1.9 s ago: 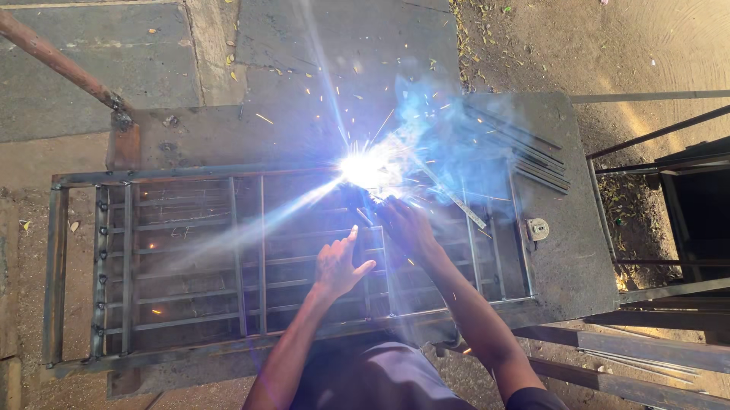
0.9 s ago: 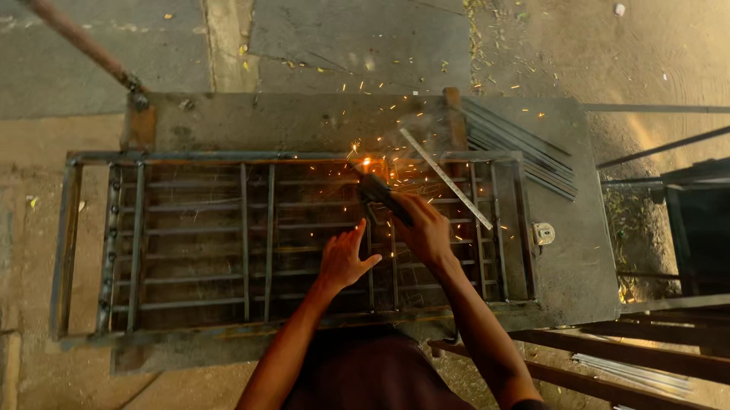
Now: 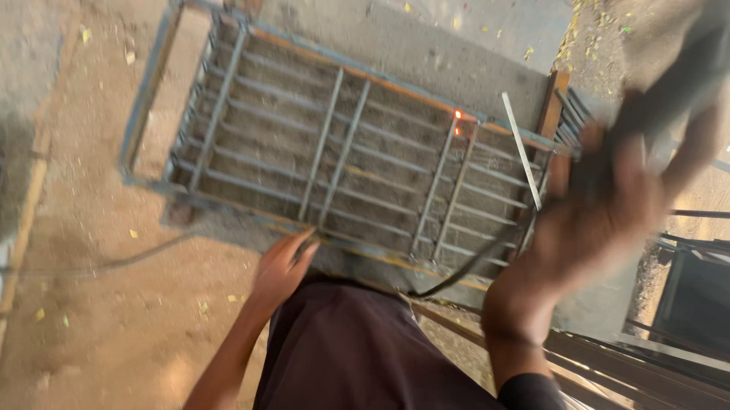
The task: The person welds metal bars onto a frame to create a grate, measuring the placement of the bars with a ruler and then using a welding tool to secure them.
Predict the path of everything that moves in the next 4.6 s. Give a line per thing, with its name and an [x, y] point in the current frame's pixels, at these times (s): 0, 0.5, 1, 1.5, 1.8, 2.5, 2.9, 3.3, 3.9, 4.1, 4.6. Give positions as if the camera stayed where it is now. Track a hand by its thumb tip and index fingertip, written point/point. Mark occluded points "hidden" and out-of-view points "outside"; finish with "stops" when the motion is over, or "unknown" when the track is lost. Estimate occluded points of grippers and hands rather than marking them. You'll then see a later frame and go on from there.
black welding electrode holder: [656, 108] [440, 45] [417, 84] stops
white ruler strip: [521, 150] [521, 150] [521, 150] [508, 163] [459, 147] [317, 99] [307, 97] [319, 97] stops
short square steel bar: [322, 145] [322, 145] [322, 145] [322, 145] [322, 145] [322, 145] [322, 145] [322, 145] [331, 158] [333, 164] [335, 173]
left hand: [312, 251]/[309, 233] [212, 359]/[215, 351] [209, 347]/[224, 334] [293, 203]/[291, 192] [324, 189]/[309, 171] [327, 166]/[317, 155] [298, 115]/[306, 128] [321, 139]/[317, 139] [336, 174]/[328, 164] [339, 173]/[330, 165] [340, 172]/[332, 171]
right hand: [606, 150]/[675, 105] [448, 91]/[449, 61] [492, 152]/[498, 136] [532, 213]/[532, 203] [501, 177]/[495, 175] [368, 131]/[367, 128] [371, 141]/[369, 138] [385, 130]/[382, 126] [381, 132]/[376, 121] stops

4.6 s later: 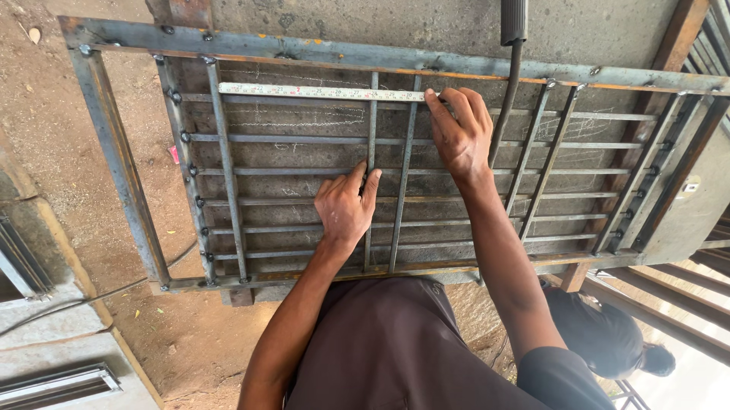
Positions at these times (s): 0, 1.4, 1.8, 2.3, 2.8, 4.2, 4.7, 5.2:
white ruler strip: [333, 93] [344, 190] [343, 231] [340, 230] [361, 222] [312, 249] [326, 249] [323, 246]
short square steel bar: [404, 174] [404, 174] [404, 174] [392, 194] [393, 201] [414, 216] stops
left hand: [379, 173]/[364, 164] [357, 267]/[348, 251] [365, 273]/[352, 252] [394, 258]/[381, 251] [389, 258]/[384, 247] [379, 304]/[368, 292] [303, 290]/[298, 277] [359, 219]/[352, 213]
right hand: [433, 104]/[429, 91] [429, 221]/[431, 224] [419, 249]/[421, 251] [424, 261]/[426, 261] [440, 267]/[443, 269] [395, 255]/[395, 253] [406, 257]/[403, 254] [401, 251]/[400, 248]

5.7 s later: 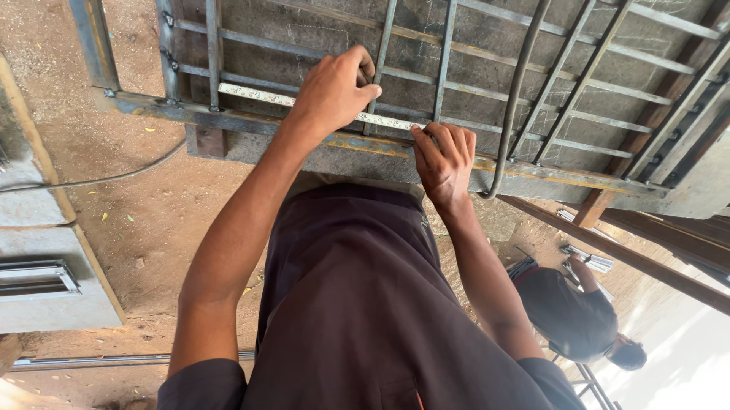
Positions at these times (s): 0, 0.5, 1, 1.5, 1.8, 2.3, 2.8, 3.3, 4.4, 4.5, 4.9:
white ruler strip: [328, 112] [328, 112] [327, 113] [329, 112] [380, 23] outside outside outside outside stops
short square steel bar: [386, 34] [383, 35] [383, 36] [384, 33] [395, 14] [391, 4] [395, 10] [395, 9] [395, 19] [394, 16] [396, 10]
left hand: [376, 90]/[369, 79] [374, 91]/[367, 78] [374, 90]/[367, 77] [374, 85]/[364, 75] [340, 95]/[326, 86] [363, 111]/[354, 88] [379, 109]/[365, 93] [376, 108]/[367, 85] [375, 103]/[366, 86] [375, 102]/[366, 85] [378, 97]/[368, 80]
right hand: [416, 136]/[416, 129] [416, 136]/[416, 129] [416, 137]/[416, 129] [418, 135]/[418, 128] [477, 74]/[474, 86] outside outside outside outside outside outside

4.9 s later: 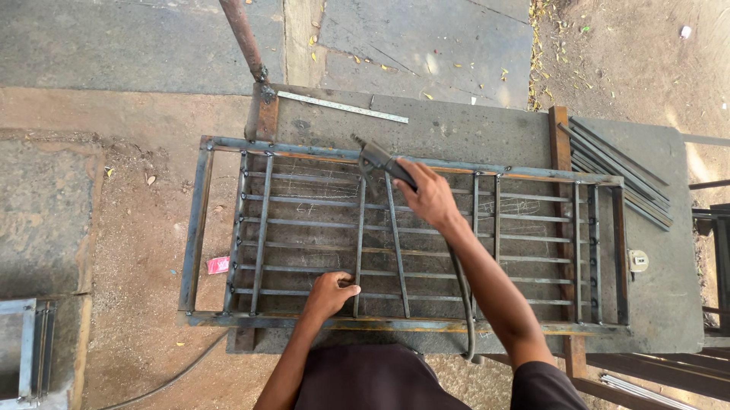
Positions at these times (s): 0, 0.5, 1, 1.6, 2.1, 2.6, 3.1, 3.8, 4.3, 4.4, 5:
black welding electrode holder: [386, 164] [382, 178] [373, 194] [373, 198] [377, 203] [436, 293] [406, 342] [399, 351] [396, 351] [395, 355] [395, 361]
left hand: [359, 289]/[351, 281] [360, 289]/[351, 280] [360, 287]/[350, 276] [359, 291]/[353, 277] [359, 293]/[355, 284] [361, 295]/[352, 284] [359, 299]/[352, 288] [360, 307]/[354, 298] [362, 308]/[340, 293] [361, 305]/[342, 292] [359, 299]/[349, 297]
right hand: [398, 181]/[400, 159] [392, 196]/[396, 173] [389, 213]/[387, 192] [390, 218]/[386, 198] [392, 220]/[388, 200] [449, 315]/[449, 291] [422, 367]/[423, 341] [413, 375]/[411, 348] [409, 370]/[405, 345] [409, 371]/[405, 347] [413, 374]/[408, 351]

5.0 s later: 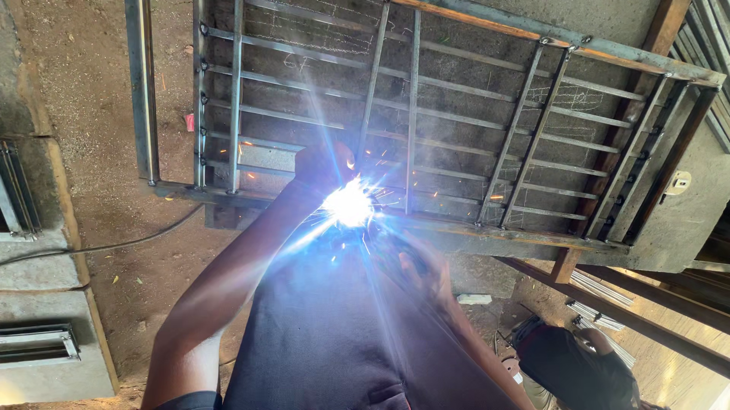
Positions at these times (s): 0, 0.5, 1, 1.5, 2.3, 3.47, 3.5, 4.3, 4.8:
black welding electrode holder: [388, 239] [388, 236] [452, 230] outside [432, 35] [441, 59] [439, 60] outside outside
left hand: [357, 168]/[346, 164] [351, 168]/[346, 165] [359, 177]/[350, 171] [358, 169]/[355, 157] [369, 148]/[361, 129] [368, 153]/[359, 133] [368, 154]/[359, 134] [364, 151]/[354, 133] [363, 154]/[352, 135]
right hand: [404, 256]/[404, 233] [404, 255]/[399, 233] [450, 247]/[463, 233] [510, 79]/[513, 56] [422, 83]/[422, 51] [419, 91]/[416, 60] [419, 90]/[415, 60] outside outside

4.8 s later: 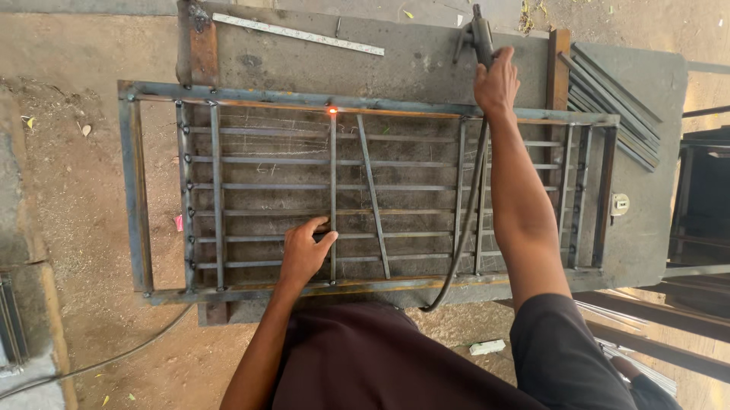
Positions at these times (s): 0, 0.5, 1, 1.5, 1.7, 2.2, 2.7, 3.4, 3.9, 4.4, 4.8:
black welding electrode holder: [484, 43] [463, 45] [463, 45] [463, 45] [463, 45] [463, 45] [463, 45] hidden hidden hidden hidden
white ruler strip: [299, 34] [296, 31] [333, 67] [396, 103] [429, 107] [419, 87] [412, 81] stops
short square steel bar: [373, 197] [373, 197] [373, 197] [373, 197] [373, 197] [365, 191] [356, 187] stops
left hand: [335, 235]/[324, 220] [334, 229]/[325, 218] [313, 177]/[314, 170] [344, 148]/[349, 152] [374, 191]/[361, 182] [377, 212]/[362, 194] [367, 209]/[353, 191] stops
right hand: [480, 67]/[497, 54] [368, 58]/[368, 50] [408, 92]/[410, 89] [443, 140]/[438, 136] [465, 137]/[463, 136] [461, 121]/[457, 119] [453, 116]/[449, 114] [450, 119]/[446, 118] stops

